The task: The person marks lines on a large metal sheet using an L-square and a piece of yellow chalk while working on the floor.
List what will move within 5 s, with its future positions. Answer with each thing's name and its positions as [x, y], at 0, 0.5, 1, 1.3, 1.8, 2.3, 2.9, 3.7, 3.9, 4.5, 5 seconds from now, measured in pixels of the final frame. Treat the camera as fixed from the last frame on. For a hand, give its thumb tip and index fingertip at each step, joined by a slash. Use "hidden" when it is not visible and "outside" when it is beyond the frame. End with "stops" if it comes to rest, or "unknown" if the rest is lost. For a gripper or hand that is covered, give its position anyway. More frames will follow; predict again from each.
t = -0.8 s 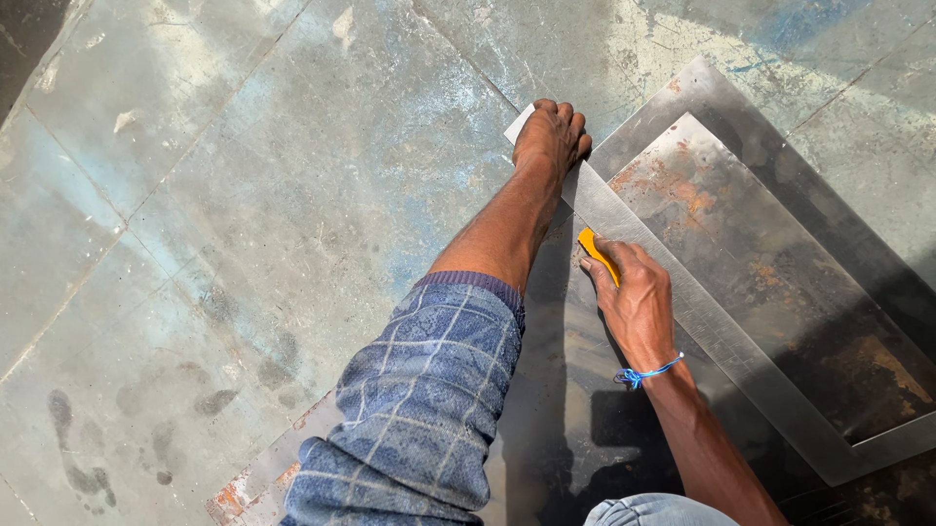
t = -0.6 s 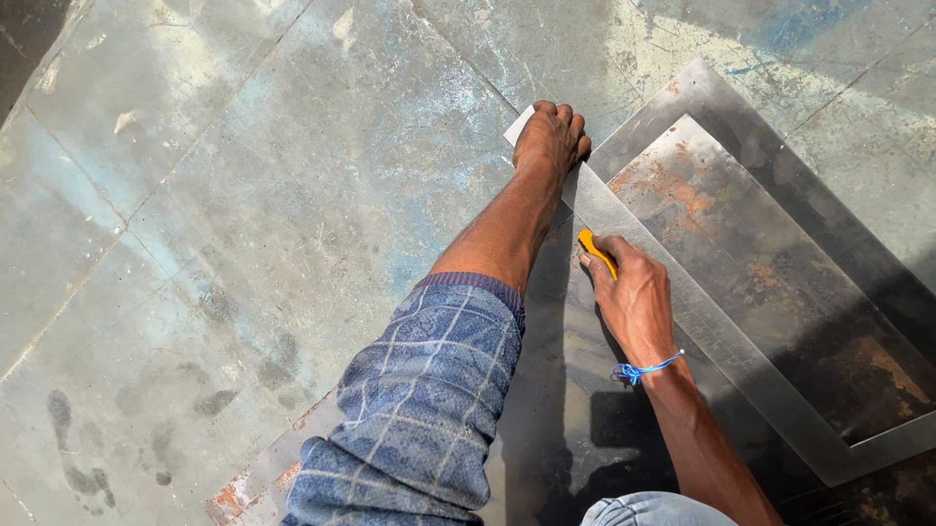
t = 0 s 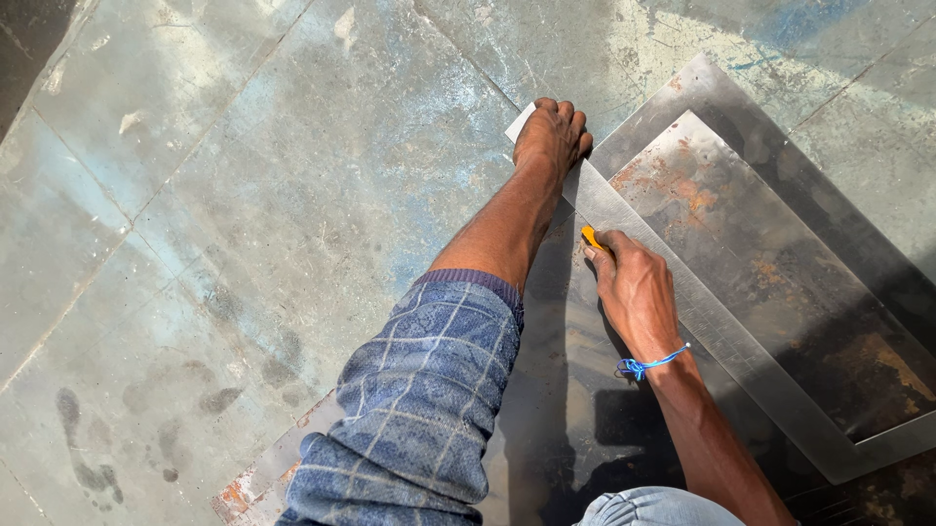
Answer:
yellow marking tool: [594, 243] [597, 244] [593, 239] [583, 270] [650, 337] [600, 213] stops
steel L-square: [703, 316] [706, 314] [703, 314] [702, 314] [703, 309] [725, 321] [725, 311] stops
right hand: [591, 254]/[597, 242] [584, 251]/[591, 230] [581, 246]/[589, 229] [570, 274]/[576, 255] [630, 347]/[637, 314] [610, 222]/[622, 212] [610, 224]/[619, 221] stops

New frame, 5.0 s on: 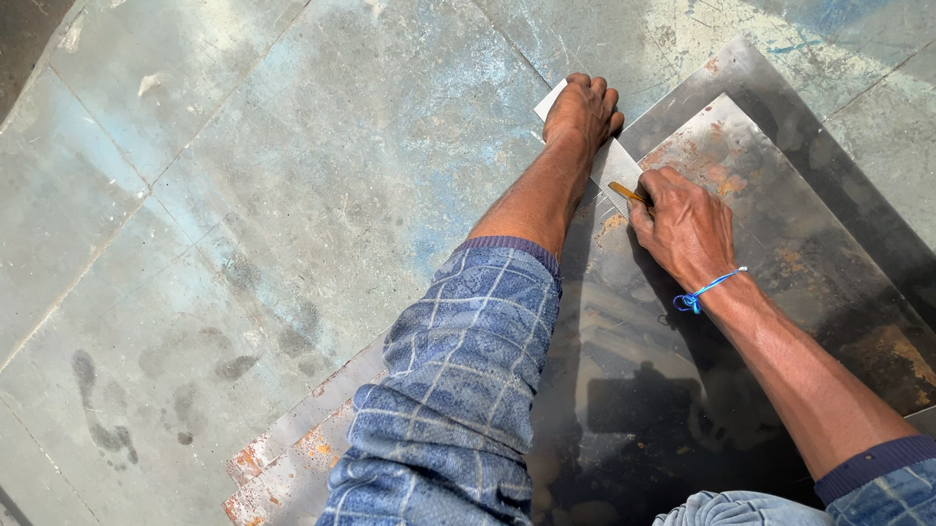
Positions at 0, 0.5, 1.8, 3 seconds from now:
yellow marking tool: [629, 194] [627, 194] [911, 205] outside
steel L-square: [743, 298] [741, 298] [690, 280] hidden
right hand: [638, 205]/[650, 203] [638, 205]/[648, 202] [905, 246]/[925, 239] outside

